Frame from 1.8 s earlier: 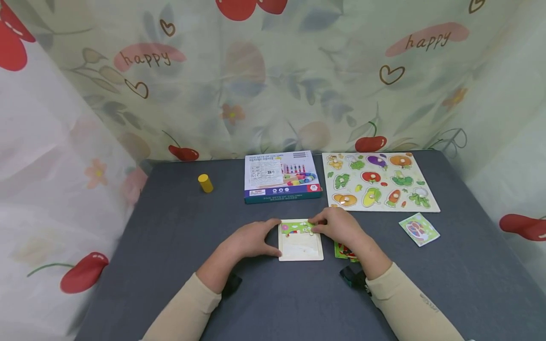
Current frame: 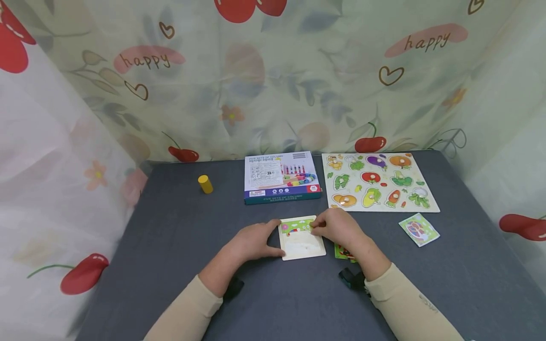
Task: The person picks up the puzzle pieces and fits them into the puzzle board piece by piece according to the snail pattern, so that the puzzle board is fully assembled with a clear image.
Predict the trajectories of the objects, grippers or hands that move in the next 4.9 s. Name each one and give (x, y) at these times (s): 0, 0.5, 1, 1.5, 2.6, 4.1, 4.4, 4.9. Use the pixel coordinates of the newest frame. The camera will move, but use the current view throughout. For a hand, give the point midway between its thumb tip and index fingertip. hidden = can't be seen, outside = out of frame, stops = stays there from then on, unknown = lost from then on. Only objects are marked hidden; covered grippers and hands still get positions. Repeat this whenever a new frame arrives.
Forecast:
right hand: (310, 227) (311, 231) (310, 232) (310, 225) (325, 214) (341, 240) (340, 240) (342, 235)

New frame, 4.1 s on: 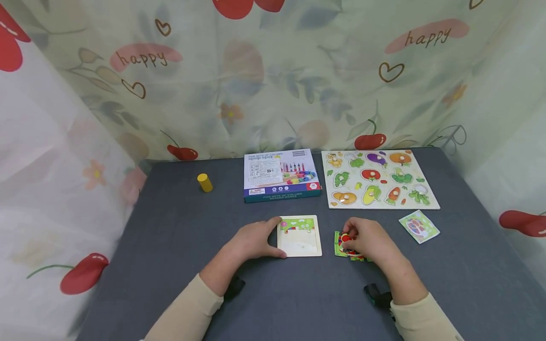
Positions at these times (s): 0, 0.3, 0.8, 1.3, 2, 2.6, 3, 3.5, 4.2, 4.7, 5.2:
green and red edge puzzle piece: (344, 238) (343, 238) (344, 234) (341, 222) (318, 211) (291, 220) (289, 229) (289, 233) stops
right hand: (341, 238) (340, 238) (342, 232) (340, 222) (318, 212) (293, 220) (288, 229) (289, 234) (288, 236) (287, 235) (283, 232)

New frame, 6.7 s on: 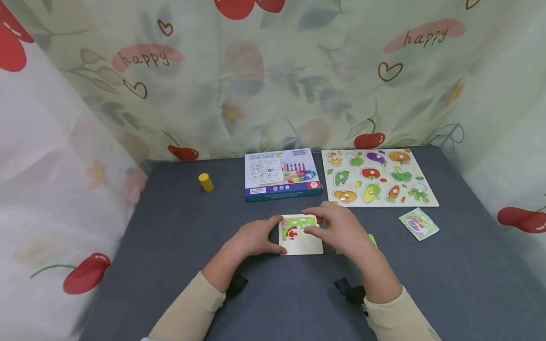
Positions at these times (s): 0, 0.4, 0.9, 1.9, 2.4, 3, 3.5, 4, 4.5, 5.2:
red and blue center puzzle piece: (354, 238) (354, 238) (354, 238) (354, 236) (354, 225) (343, 216) (322, 215) (303, 223) (300, 231) (301, 233)
right hand: (303, 221) (323, 217) (348, 221) (352, 235) (354, 226) (344, 215) (324, 216) (304, 222) (302, 229) (301, 231)

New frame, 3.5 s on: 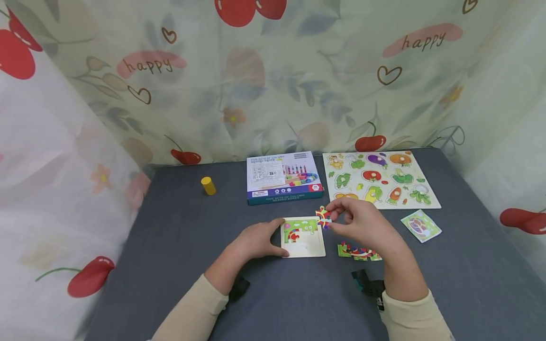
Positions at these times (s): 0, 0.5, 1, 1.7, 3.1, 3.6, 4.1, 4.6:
red and blue center puzzle piece: (323, 217) (305, 225) (302, 233) stops
right hand: (326, 218) (306, 224) (304, 231) (303, 233) (299, 232) (310, 226) (330, 220) (357, 221)

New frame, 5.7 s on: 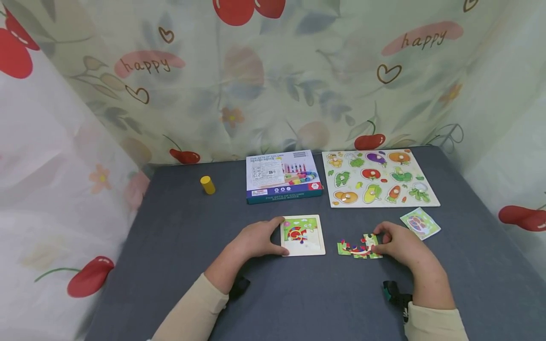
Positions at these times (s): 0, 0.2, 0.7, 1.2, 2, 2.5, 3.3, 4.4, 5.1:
green, white and red edge puzzle piece: (370, 240) (371, 239) (371, 236) (375, 226) (364, 211) (340, 208) (316, 224) (312, 232) (312, 234)
right hand: (369, 239) (371, 239) (369, 237) (374, 229) (365, 208) (343, 205) (317, 219) (308, 230) (308, 230)

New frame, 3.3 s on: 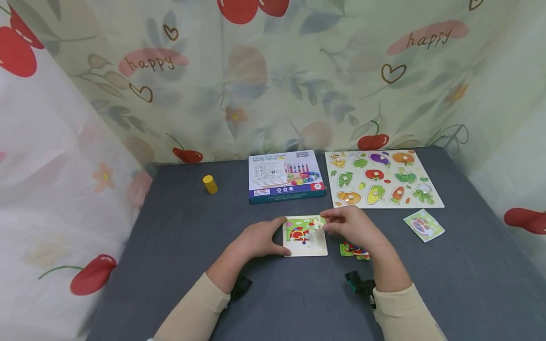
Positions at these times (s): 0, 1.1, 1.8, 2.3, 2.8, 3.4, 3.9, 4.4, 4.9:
green, white and red edge puzzle piece: (318, 224) (315, 233) stops
right hand: (320, 219) (311, 230) (311, 230) (310, 232) (305, 229) (322, 222) (340, 230) (345, 245) (343, 246)

